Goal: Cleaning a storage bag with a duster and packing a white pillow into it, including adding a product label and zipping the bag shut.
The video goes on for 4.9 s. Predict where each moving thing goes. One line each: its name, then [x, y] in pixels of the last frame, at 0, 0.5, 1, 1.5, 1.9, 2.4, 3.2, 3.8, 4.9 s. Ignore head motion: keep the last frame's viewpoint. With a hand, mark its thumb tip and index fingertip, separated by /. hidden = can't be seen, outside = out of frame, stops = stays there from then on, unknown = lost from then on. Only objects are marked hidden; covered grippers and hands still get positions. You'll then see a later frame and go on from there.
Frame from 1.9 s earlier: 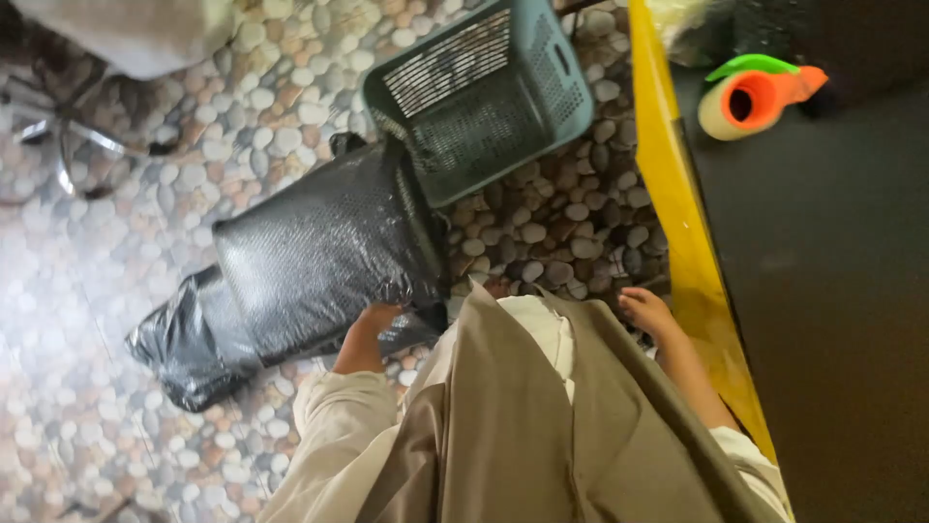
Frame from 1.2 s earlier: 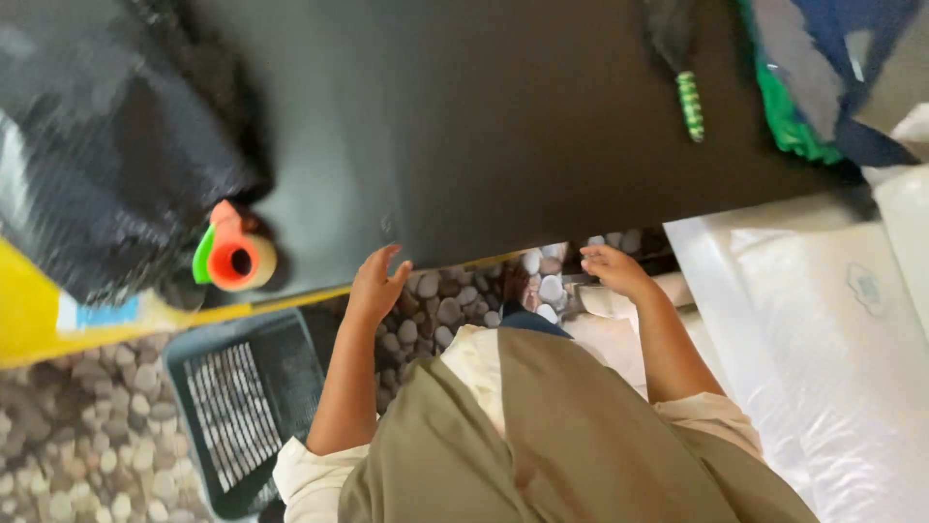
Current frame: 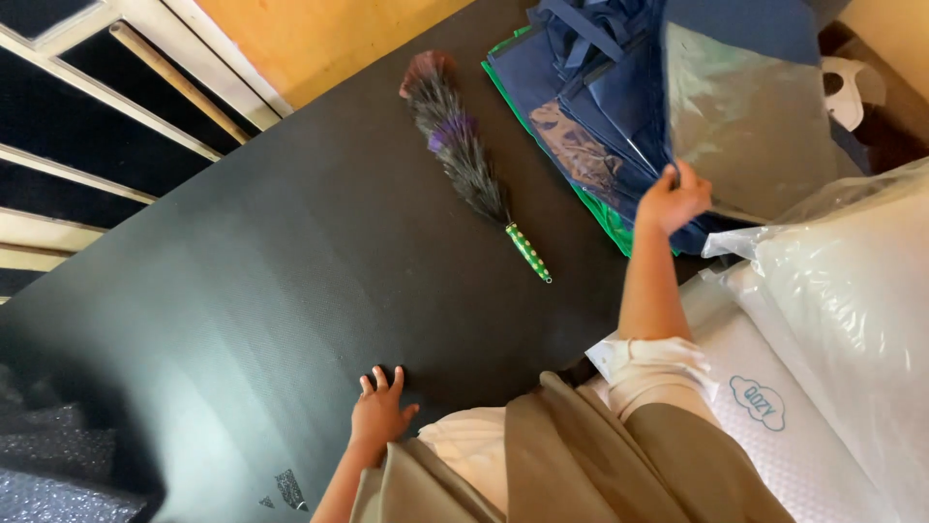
blue storage bag with clear window: [748, 109] [432, 198] [293, 310] [294, 324] stops
feather duster with green handle: [467, 160] [467, 160] [467, 160] [472, 151] [387, 152] [261, 276] [237, 352] [275, 369] [314, 256]
left hand: [416, 407]/[398, 368] [328, 339]/[312, 328] [194, 462]/[121, 475] [285, 459]/[238, 442] [290, 455]/[241, 444] [285, 460]/[242, 444] [277, 478]/[235, 448] [278, 467]/[240, 445] [279, 455]/[233, 446]
right hand: [673, 168]/[677, 158] [346, 452]/[325, 399] [426, 365]/[416, 327] [519, 248]/[541, 215] [436, 268]/[436, 258] [349, 303]/[336, 292] [325, 366]/[318, 352] [367, 364]/[358, 353] [424, 285]/[414, 272]

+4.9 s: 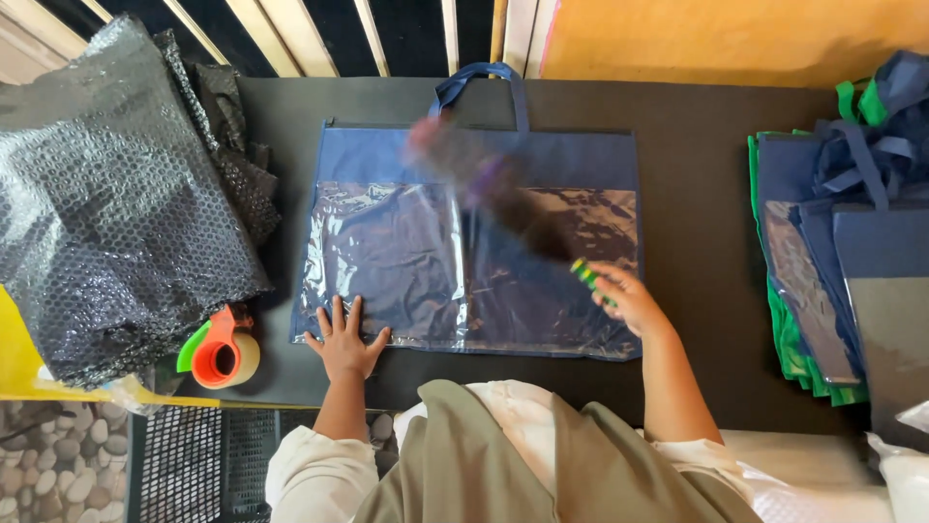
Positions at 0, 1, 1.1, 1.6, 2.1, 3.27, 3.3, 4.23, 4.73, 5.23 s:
blue storage bag with clear window: [473, 240] [473, 240] [473, 240] [473, 240] [473, 240] [473, 240] [473, 240] [473, 240] [485, 260] [482, 258]
feather duster with green handle: [504, 200] [606, 212] [626, 205] [592, 217] [546, 278] [578, 286] [587, 268] [737, 233] [748, 242] [748, 242]
right hand: [597, 281]/[592, 266] [674, 301]/[671, 288] [681, 297]/[677, 281] [674, 302]/[669, 286] [651, 319]/[642, 309] [689, 348]/[677, 337] [693, 343]/[682, 331] [731, 343]/[750, 335] [672, 344]/[676, 331] unknown

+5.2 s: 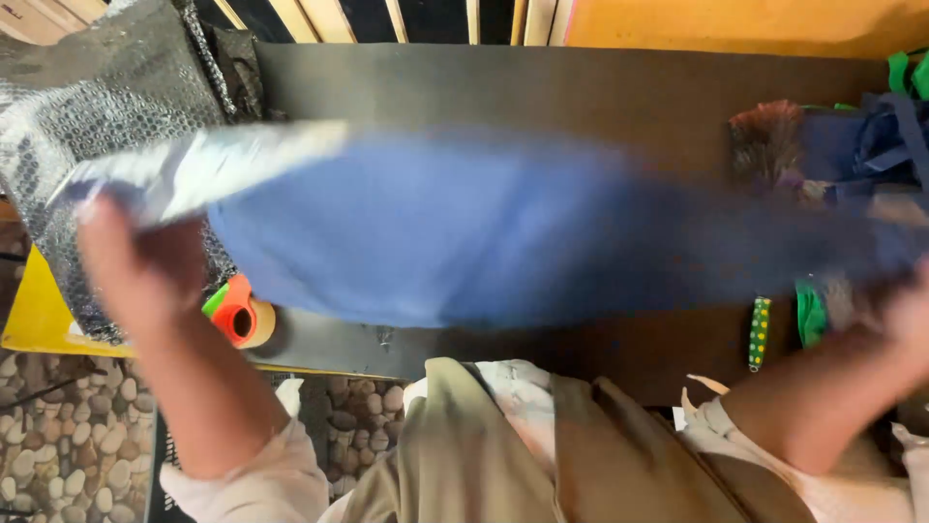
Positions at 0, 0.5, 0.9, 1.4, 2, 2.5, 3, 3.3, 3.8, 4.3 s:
blue storage bag with clear window: [486, 225] [454, 273] [478, 247] [484, 222] [511, 193] [499, 193] stops
feather duster with green handle: [765, 196] [765, 196] [765, 196] [765, 196] [765, 196] [746, 187] [417, 232] [441, 119] [452, 108] [451, 123]
left hand: [188, 236]/[127, 206] [368, 347]/[309, 267] [394, 312]/[361, 263] [417, 307]/[409, 261] [393, 295]/[401, 283] [402, 297]/[356, 272] [401, 298]/[360, 280] [400, 297]/[359, 272] stops

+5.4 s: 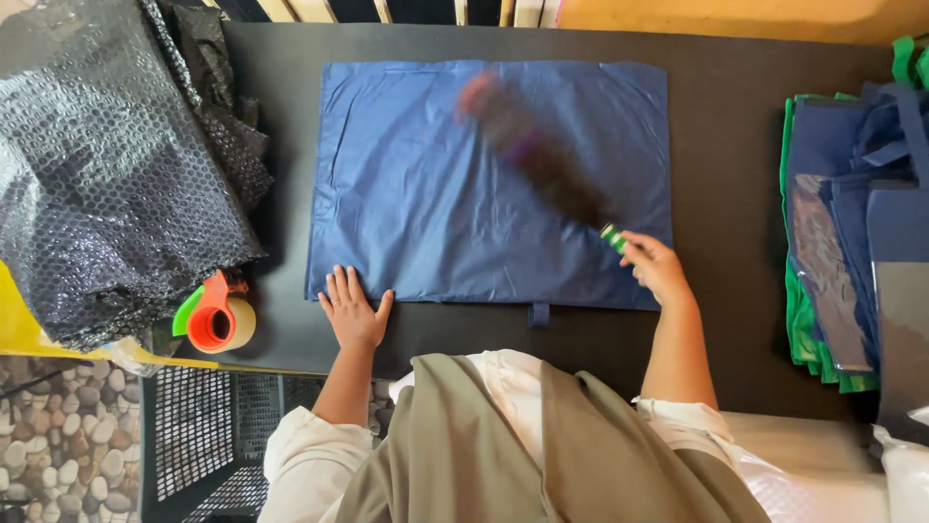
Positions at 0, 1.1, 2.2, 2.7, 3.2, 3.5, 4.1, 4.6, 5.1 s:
blue storage bag with clear window: [491, 185] [491, 185] [491, 185] [491, 178] [512, 188] [586, 181] [482, 133] [545, 204] [536, 210]
feather duster with green handle: [540, 163] [580, 238] [539, 251] [764, 214] [770, 235] stops
left hand: [392, 293]/[351, 269] [432, 287]/[383, 256] [482, 309]/[489, 277] [476, 262]/[470, 258] [499, 309]/[504, 290] [434, 300]/[429, 277] [403, 269]/[404, 257] [389, 274]/[361, 271] [377, 286]/[354, 281]
right hand: [626, 248]/[623, 233] [686, 306]/[679, 292] [655, 301]/[648, 288] [751, 317]/[764, 313] [567, 247]/[591, 254] [722, 177]/[745, 164] [427, 247]/[397, 250] [665, 271]/[716, 258] [692, 264]/[708, 257]

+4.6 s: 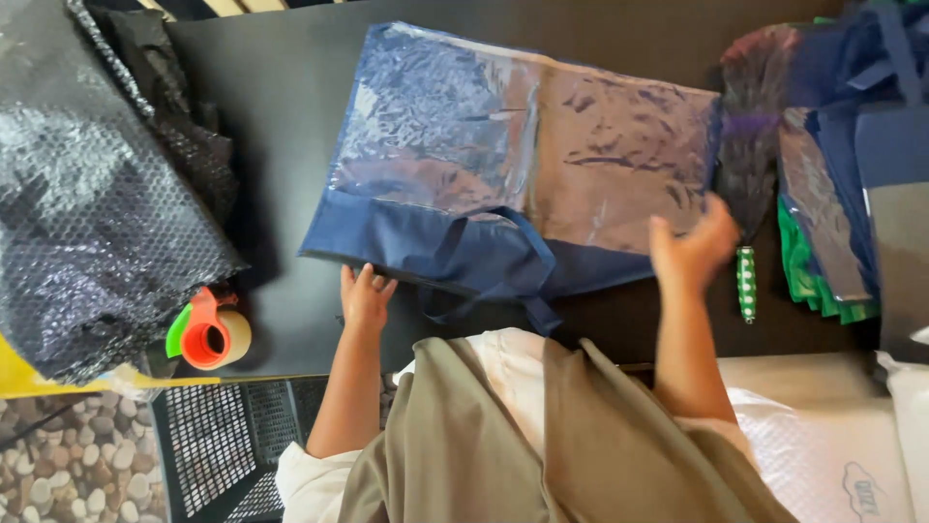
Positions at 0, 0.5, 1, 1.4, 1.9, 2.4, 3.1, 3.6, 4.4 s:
blue storage bag with clear window: [515, 167] [508, 175] [509, 184] [507, 181] [508, 172] [508, 172] [480, 162] [457, 168] [447, 182]
left hand: [371, 262]/[343, 263] [361, 276]/[338, 275] [382, 296]/[348, 303] [422, 288]/[414, 248] [456, 230]/[448, 221] [626, 296]/[620, 285] [516, 279]/[510, 275] [377, 290]/[370, 289] [262, 298]/[254, 294]
right hand: [649, 220]/[698, 199] [675, 210]/[691, 200] [678, 256]/[704, 248] [669, 255]/[682, 240] [678, 271]/[687, 256] [632, 282]/[642, 276] [642, 269]/[648, 267] [648, 265]/[655, 262] [655, 270]/[662, 268]

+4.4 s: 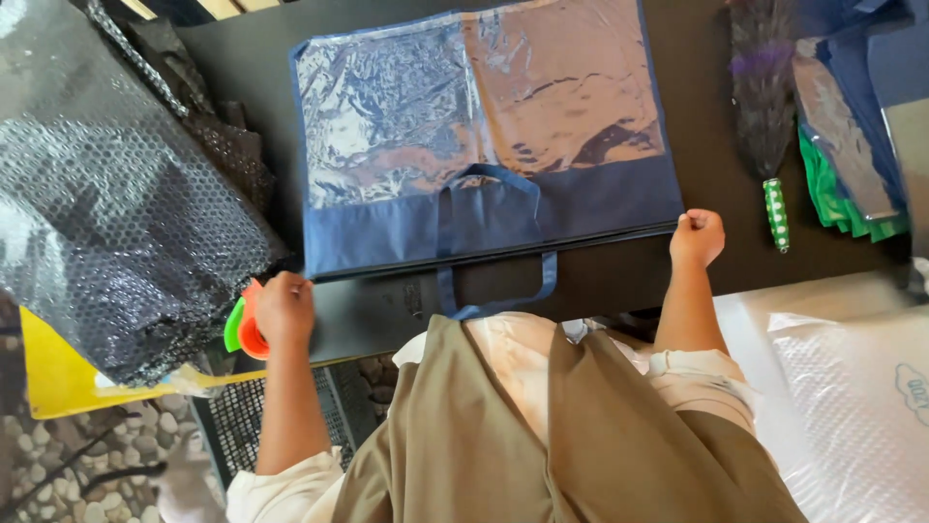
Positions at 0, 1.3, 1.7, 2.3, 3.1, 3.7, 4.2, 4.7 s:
blue storage bag with clear window: [486, 142] [449, 23] stops
feather duster with green handle: [764, 99] [764, 99] [764, 99] [764, 99] [764, 99] [764, 99] outside [407, 117]
white pillow in plastic wrap: outside outside outside outside [458, 148] [470, 147] [477, 140] [477, 140]
left hand: [306, 285]/[299, 281] [520, 234]/[507, 208] outside [882, 235]/[862, 218] [317, 233]/[305, 229] [334, 219]/[307, 198] [368, 214]/[328, 191] [384, 219]/[343, 194]
right hand: [682, 215]/[689, 212] [867, 367]/[898, 355] unknown

